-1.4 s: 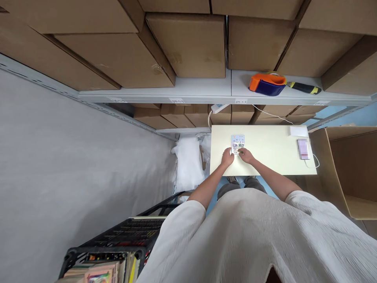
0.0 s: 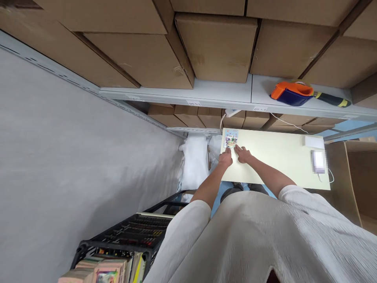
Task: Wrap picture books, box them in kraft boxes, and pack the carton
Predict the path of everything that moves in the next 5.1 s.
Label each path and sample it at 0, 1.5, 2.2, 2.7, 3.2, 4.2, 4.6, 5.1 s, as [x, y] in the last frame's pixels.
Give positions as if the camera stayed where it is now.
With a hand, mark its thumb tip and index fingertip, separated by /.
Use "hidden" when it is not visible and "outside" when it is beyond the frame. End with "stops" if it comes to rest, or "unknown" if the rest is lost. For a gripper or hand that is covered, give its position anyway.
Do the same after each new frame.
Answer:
black and yellow utility knife: [332, 100] [332, 100] [326, 100] [316, 154] [305, 161] [308, 166] stops
orange and blue tape dispenser: [292, 93] [292, 93] [292, 93] [292, 93] [292, 93] [294, 95] [302, 99] [303, 152]
left hand: [231, 160]/[230, 148] [259, 174]/[261, 162] [268, 176]/[268, 167] [270, 176]/[271, 167] [264, 181]/[265, 173] [257, 170]/[259, 162] [254, 170]/[256, 163] [262, 169]/[265, 160]
right hand: [235, 159]/[232, 148] [304, 144]/[300, 136] [325, 105]/[326, 103] [312, 160]/[314, 158] [303, 168]/[303, 163] [292, 101]/[294, 89] [296, 108]/[295, 99] [296, 158]/[296, 156]

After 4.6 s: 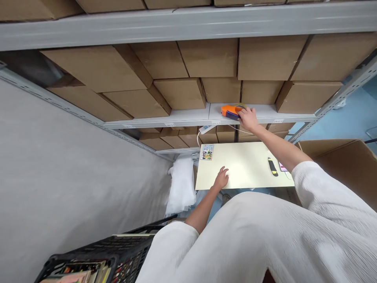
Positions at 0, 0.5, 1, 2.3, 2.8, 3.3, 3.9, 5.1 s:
orange and blue tape dispenser: [233, 112] [256, 151] [263, 164] stops
thin white foam wrapping sheet: hidden hidden hidden hidden hidden [176, 180] [182, 179] [179, 166]
left hand: [226, 176]/[229, 170] [234, 174]/[236, 166] [235, 183]/[237, 175] [189, 202]/[186, 193] [177, 202]/[176, 196] unknown
right hand: [235, 119]/[236, 113] [256, 158]/[257, 157] [261, 171]/[262, 170] [196, 178]/[198, 178] [180, 181]/[181, 181] [185, 180]/[185, 179] [189, 183]/[189, 182] [188, 158]/[187, 157]

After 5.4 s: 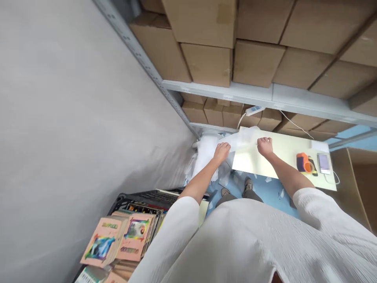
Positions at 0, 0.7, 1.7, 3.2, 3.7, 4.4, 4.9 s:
small picture book with pink back cover: [246, 134] [246, 134] [246, 134] [246, 135] [246, 136] [261, 135] [272, 156]
thin white foam wrapping sheet: [242, 143] [263, 150] [263, 154] stops
left hand: [228, 149]/[230, 151] [245, 159]/[246, 160] [247, 167]/[250, 161] [247, 164]/[250, 156] stops
right hand: [260, 146]/[257, 144] [279, 164]/[275, 162] [273, 170]/[270, 166] [244, 140]/[252, 140] [244, 142]/[251, 140] [264, 138]/[265, 138] [275, 159]/[276, 159]

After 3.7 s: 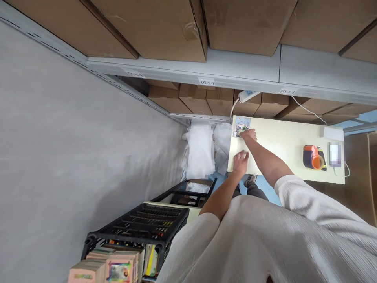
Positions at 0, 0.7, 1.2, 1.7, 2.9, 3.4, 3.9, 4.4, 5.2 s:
small picture book with pink back cover: [242, 127] [262, 126] [274, 153] [269, 156] [268, 153] [268, 151] [264, 150] [252, 151] [257, 153]
thin white foam wrapping sheet: [264, 149] [264, 149] [264, 149] [268, 155] [269, 152] [268, 151] [263, 150] [252, 151] [257, 153]
left hand: [244, 163]/[249, 153] [244, 163]/[248, 151] [245, 163]/[247, 151] [252, 163]/[255, 153] [261, 164]/[268, 154] [266, 162]/[267, 156] [266, 159]/[263, 154] [245, 157]/[244, 152] [254, 159]/[254, 152]
right hand: [240, 135]/[249, 130] [265, 130]/[266, 129] [277, 156]/[279, 156] [283, 163]/[284, 159] [271, 163]/[267, 158] [274, 161]/[273, 158] [271, 149]/[265, 157] [253, 152]/[249, 157] [295, 158]/[292, 157]

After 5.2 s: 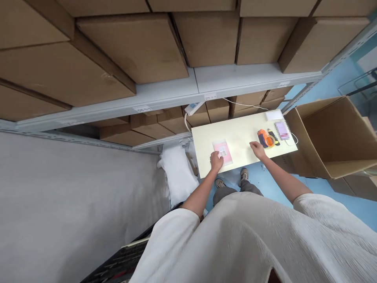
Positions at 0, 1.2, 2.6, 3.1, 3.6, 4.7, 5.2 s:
black and yellow utility knife: [273, 137] [273, 135] [214, 152] [213, 153] [220, 169] [253, 131] [266, 76]
left hand: [221, 158]/[220, 152] [241, 156]/[242, 151] [204, 166]/[206, 159] [203, 170]/[205, 159] [203, 170]/[206, 160] [225, 157]/[228, 152] [228, 155]/[229, 150]
right hand: [250, 144]/[249, 144] [275, 142]/[275, 137] [217, 153]/[219, 155] [215, 154]/[217, 155] [223, 170]/[225, 171] [256, 135]/[256, 137] [269, 81]/[265, 77]

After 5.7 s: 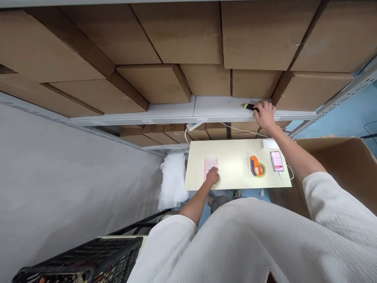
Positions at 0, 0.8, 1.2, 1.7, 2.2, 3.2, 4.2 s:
small picture book with pink back cover: [211, 167] [210, 170] [201, 172] [195, 172] [194, 172] [195, 155] [194, 156]
black and yellow utility knife: [252, 107] [259, 107] stops
thin white foam wrapping sheet: [211, 167] [211, 169] [201, 171] [195, 172] [194, 172] [195, 155] [194, 156]
left hand: [216, 176]/[219, 170] [210, 179]/[212, 171] [203, 171]/[204, 170] [192, 176]/[191, 168] [194, 179]/[195, 172] [196, 170]/[198, 162] [196, 176]/[200, 167]
right hand: [254, 112]/[253, 108] [217, 172]/[218, 171] [209, 167]/[209, 172] [206, 176]/[206, 175] unknown

